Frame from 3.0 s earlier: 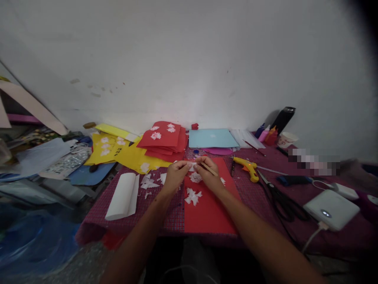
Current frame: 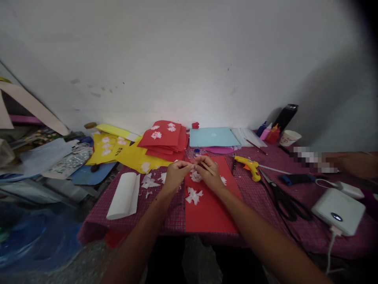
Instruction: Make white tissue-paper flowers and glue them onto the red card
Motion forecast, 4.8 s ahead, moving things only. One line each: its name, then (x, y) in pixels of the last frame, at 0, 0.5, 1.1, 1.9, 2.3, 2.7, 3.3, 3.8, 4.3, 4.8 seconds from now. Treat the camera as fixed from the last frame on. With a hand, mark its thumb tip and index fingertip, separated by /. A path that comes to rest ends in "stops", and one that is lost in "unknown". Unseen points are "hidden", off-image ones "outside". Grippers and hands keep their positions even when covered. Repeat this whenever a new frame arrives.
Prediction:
thin wooden stick: (206, 168) (206, 168) (207, 168) (208, 166) (208, 165) (208, 166) (215, 158) (217, 157) (208, 165) (207, 168)
small white tissue square: (193, 168) (192, 167) (192, 167) (194, 164) (195, 163) (194, 162) (188, 161) (189, 162) (192, 162) (192, 163)
right hand: (195, 166)/(197, 162) (196, 165)/(197, 162) (197, 165)/(198, 161) (200, 162)/(200, 160) (200, 161)/(201, 159) (199, 163)/(199, 161) (210, 155)/(203, 158) (209, 155)/(205, 153) (198, 162)/(196, 164) (195, 164)/(194, 169)

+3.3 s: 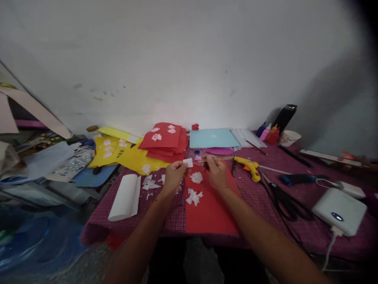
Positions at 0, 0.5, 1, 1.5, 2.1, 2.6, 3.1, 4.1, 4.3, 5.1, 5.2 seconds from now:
thin wooden stick: (214, 159) (216, 158) (208, 166) (206, 169) (206, 169) (205, 170) (205, 170) (200, 176) (197, 179) (213, 162) (213, 163)
small white tissue square: (188, 163) (188, 163) (191, 163) (192, 165) (192, 164) (190, 166) (190, 166) (171, 157) (164, 156) (185, 165) (185, 165)
left hand: (188, 163)/(189, 165) (188, 164)/(189, 165) (186, 166)/(191, 162) (188, 168)/(194, 162) (192, 166)/(195, 165) (188, 163)/(191, 163) (186, 163)/(189, 162) (167, 154)/(167, 156) (161, 154)/(161, 155) (185, 160)/(184, 161) (185, 160)/(184, 162)
right hand: (209, 156)/(202, 159) (208, 156)/(204, 155) (197, 163)/(196, 165) (194, 165)/(194, 170) (195, 164)/(196, 170) (193, 167)/(195, 172) (193, 166)/(196, 172) (192, 173)/(193, 177) (189, 174)/(188, 177) (208, 156)/(200, 158) (206, 157)/(199, 161)

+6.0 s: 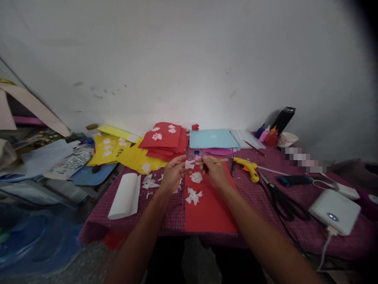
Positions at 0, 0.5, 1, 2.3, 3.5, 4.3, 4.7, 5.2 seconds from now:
thin wooden stick: (211, 162) (211, 162) (209, 162) (208, 159) (208, 160) (218, 156) (214, 157) (212, 158)
left hand: (187, 165)/(186, 157) (191, 165)/(188, 163) (192, 164)/(190, 164) (194, 166)/(194, 166) (196, 169)/(197, 169) (192, 177)/(195, 175) (172, 181)/(176, 177) (168, 190)/(170, 184)
right hand: (204, 156)/(199, 162) (203, 156)/(198, 162) (200, 160)/(197, 162) (200, 160)/(199, 161) (199, 160)/(201, 168) (213, 153)/(209, 157) (210, 155)/(206, 160) (206, 157)/(204, 164)

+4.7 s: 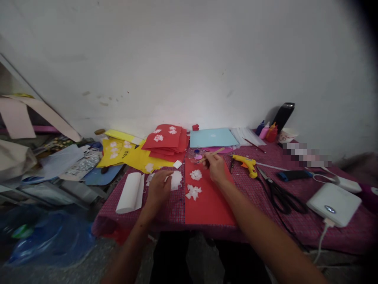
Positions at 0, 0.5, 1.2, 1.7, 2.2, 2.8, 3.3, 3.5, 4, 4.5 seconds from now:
thin wooden stick: (211, 155) (209, 156) (208, 157) (208, 157) (207, 158) (203, 161) stops
small white tissue square: hidden hidden hidden (174, 175) (185, 168) (187, 171) (188, 170) stops
left hand: (172, 178)/(176, 174) (169, 187)/(171, 181) (169, 181)/(171, 177) (174, 176)/(174, 179) (184, 170)/(182, 171) (187, 172)/(186, 168) (186, 172)/(187, 169) stops
right hand: (207, 153)/(204, 158) (204, 155)/(203, 162) (203, 156)/(202, 163) (202, 157)/(202, 163) (203, 156)/(201, 161) (197, 159)/(196, 166) (196, 159)/(197, 167) (195, 162)/(195, 166) (194, 163)/(195, 168) (193, 164)/(195, 170)

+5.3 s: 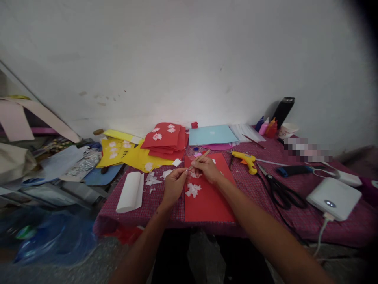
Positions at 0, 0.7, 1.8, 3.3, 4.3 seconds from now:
left hand: (188, 172)/(189, 170) (187, 172)/(187, 171) (172, 180)/(172, 176) (182, 166)/(179, 167) (185, 169)/(182, 165)
right hand: (192, 162)/(195, 168) (192, 163)/(194, 168) (198, 157)/(200, 162) (192, 159)/(194, 164) (191, 160)/(193, 163)

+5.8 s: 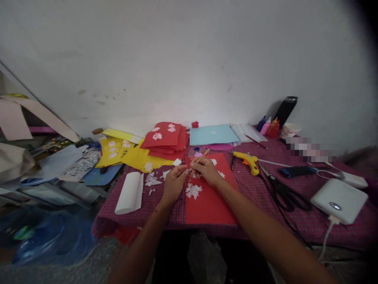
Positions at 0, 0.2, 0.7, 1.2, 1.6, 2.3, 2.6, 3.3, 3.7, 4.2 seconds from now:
thin wooden stick: (200, 159) (199, 159) (198, 158) (207, 154) (210, 153) (206, 154) (206, 154) (208, 155) (203, 157) (201, 160)
small white tissue square: hidden hidden hidden hidden hidden hidden hidden (171, 173) (183, 169) (183, 170)
left hand: (189, 171)/(188, 167) (189, 171)/(187, 167) (190, 173)/(189, 168) (191, 174)/(190, 169) (179, 175)/(183, 172) (180, 192)/(173, 188) (177, 187)/(173, 189) (172, 176)/(170, 179) (183, 171)/(178, 171) (186, 172)/(185, 170)
right hand: (191, 164)/(192, 167) (192, 166)/(191, 164) (190, 163)/(193, 169) (198, 156)/(201, 162) (201, 154)/(204, 160) (198, 158)/(200, 163) (198, 157)/(201, 163) (198, 157)/(200, 162) (196, 159)/(197, 162) (192, 162)/(195, 166)

